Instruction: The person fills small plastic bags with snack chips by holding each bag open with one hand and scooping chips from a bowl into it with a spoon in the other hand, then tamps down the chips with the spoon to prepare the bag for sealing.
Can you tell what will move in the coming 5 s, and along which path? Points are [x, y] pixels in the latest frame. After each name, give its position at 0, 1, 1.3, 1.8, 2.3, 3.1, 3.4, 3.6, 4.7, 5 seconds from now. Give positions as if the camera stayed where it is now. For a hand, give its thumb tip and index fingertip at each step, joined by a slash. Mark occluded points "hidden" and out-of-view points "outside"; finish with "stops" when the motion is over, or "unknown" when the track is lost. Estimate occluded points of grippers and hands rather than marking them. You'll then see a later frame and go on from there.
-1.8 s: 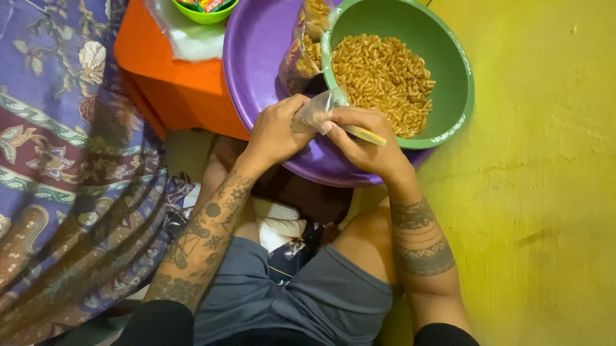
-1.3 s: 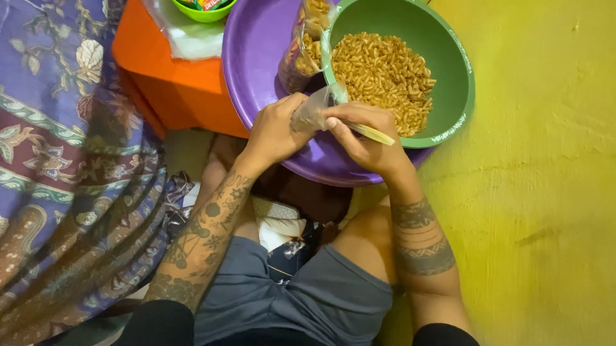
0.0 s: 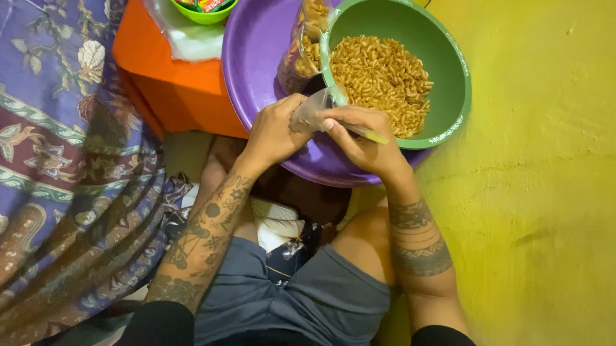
small clear plastic bag: [313, 111] [288, 87] [302, 99] [317, 103] [344, 130] [356, 152] [359, 151] [346, 162] [356, 177] [321, 199]
metal spoon: [345, 126] [395, 99] [418, 97] [425, 105] [383, 128] [406, 159] [420, 168] [390, 178] [407, 218] [373, 212]
left hand: [316, 129]/[309, 111] [314, 118]/[297, 92] [317, 125]/[301, 103] [315, 130]/[303, 115] [337, 146]/[331, 131] [356, 181]/[339, 156] [376, 183]/[341, 145] [353, 193]/[326, 174] [346, 198]/[336, 174] [338, 231]/[323, 196]
right hand: [329, 120]/[318, 117] [389, 95]/[377, 97] [421, 90]/[403, 92] [430, 100]/[408, 102] [374, 131]/[367, 150] [381, 161]/[381, 151] [393, 166]/[396, 162] [368, 181]/[368, 175] [387, 207]/[371, 193] [343, 209]/[333, 209]

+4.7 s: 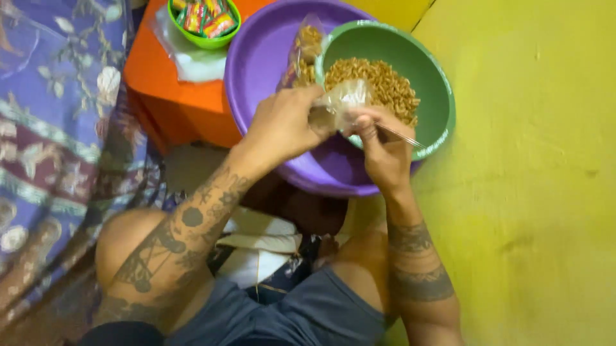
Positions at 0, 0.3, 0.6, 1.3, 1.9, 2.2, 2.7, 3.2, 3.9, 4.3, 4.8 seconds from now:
small clear plastic bag: [337, 108] [307, 121] [298, 132] [311, 102] [325, 58] [315, 57] [316, 42] [318, 45] [331, 77] [330, 72] [333, 58]
metal spoon: [373, 125] [347, 122] [350, 125] [346, 110] [361, 56] [351, 35] [415, 20] [402, 60] [388, 52] [363, 52] [368, 46]
left hand: [329, 124]/[321, 107] [320, 146]/[310, 121] [307, 149]/[307, 117] [311, 116]/[315, 89] [324, 71]/[322, 53] [320, 69]/[319, 57] [314, 61]/[306, 43] [321, 64]/[309, 50] [320, 89]/[316, 77] [330, 85]/[323, 70] [335, 71]/[328, 59]
right hand: [356, 114]/[345, 108] [323, 118]/[315, 121] [320, 116]/[312, 118] [330, 113]/[327, 104] [344, 52]/[339, 53] [331, 35]/[324, 37] [420, 8]/[407, 18] [401, 55]/[390, 70] [386, 42]/[375, 55] [352, 49]/[350, 51] [360, 37]/[347, 44]

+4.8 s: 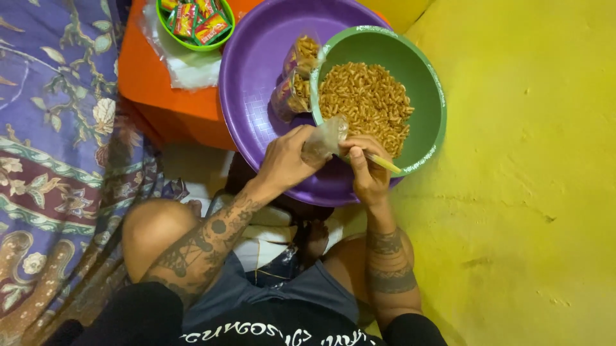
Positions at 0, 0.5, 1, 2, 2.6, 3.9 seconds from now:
small clear plastic bag: [324, 140] [324, 145] [332, 121] [317, 133] [315, 124] [315, 127]
metal spoon: [362, 153] [355, 155] [364, 110] [350, 135] [364, 127] [362, 130]
left hand: [327, 157]/[319, 140] [324, 161]/[321, 139] [329, 142]/[334, 119] [307, 143]/[313, 126] [311, 144]/[305, 129] [313, 140]/[307, 127]
right hand: [353, 146]/[340, 143] [342, 148]/[330, 148] [354, 107]/[346, 113] [335, 134]/[331, 133] [352, 120]/[341, 118] [347, 122]/[333, 123]

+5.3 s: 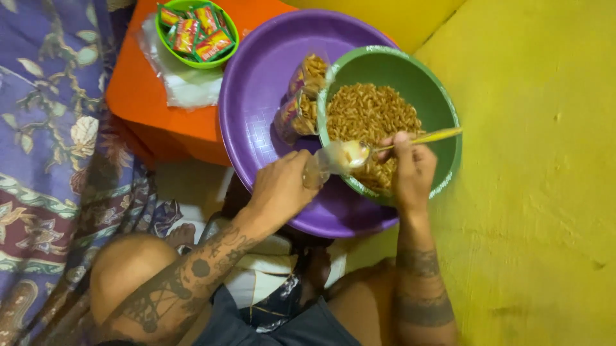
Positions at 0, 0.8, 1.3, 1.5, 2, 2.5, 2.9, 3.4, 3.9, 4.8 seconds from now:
metal spoon: [397, 144] [372, 167] [382, 164] [363, 168] [366, 167] [370, 171] [366, 169] [370, 170] [377, 165] [382, 164]
left hand: [311, 187]/[308, 171] [320, 179]/[314, 163] [321, 182]/[317, 162] [320, 178]/[316, 161] [320, 181]/[316, 161] [321, 180]/[317, 161] [321, 182]/[315, 163] [323, 183]/[317, 163] [321, 183]/[318, 164] [331, 191]/[320, 172]
right hand: [401, 133]/[382, 144] [356, 162]/[342, 160] [368, 159]/[353, 156] [346, 168]/[339, 164] [350, 166]/[341, 165] [351, 168]/[341, 165] [350, 169]/[345, 164] [352, 169]/[343, 164] [354, 160]/[343, 156] [365, 163]/[347, 158]

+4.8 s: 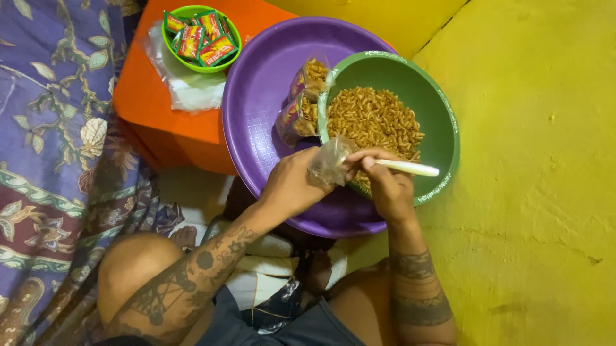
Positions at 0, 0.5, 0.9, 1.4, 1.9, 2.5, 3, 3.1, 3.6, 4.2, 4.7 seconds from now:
small clear plastic bag: [330, 162] [331, 166] [329, 164] [236, 81] [289, 115] [324, 163] [326, 162] [324, 161] [330, 162] [349, 153] [351, 151]
metal spoon: [383, 162] [389, 159] [402, 156] [417, 147] [417, 141] [400, 143] [376, 168] [365, 172] [367, 171] [387, 159] [389, 169]
left hand: [333, 188]/[322, 169] [344, 197]/[336, 180] [330, 182]/[327, 156] [262, 102]/[244, 71] [304, 132]/[289, 115] [308, 174]/[308, 160] [321, 176]/[315, 165] [320, 178]/[314, 166] [323, 175]/[319, 162] [340, 167]/[336, 148] [334, 165]/[330, 146]
right hand: [367, 161]/[349, 156] [381, 156]/[362, 156] [398, 148]/[378, 144] [415, 139]/[405, 145] [418, 135]/[400, 143] [387, 134]/[367, 149] [351, 161]/[339, 157] [340, 166]/[330, 164] [340, 167]/[335, 164] [367, 155]/[360, 153] [366, 156]/[354, 164]

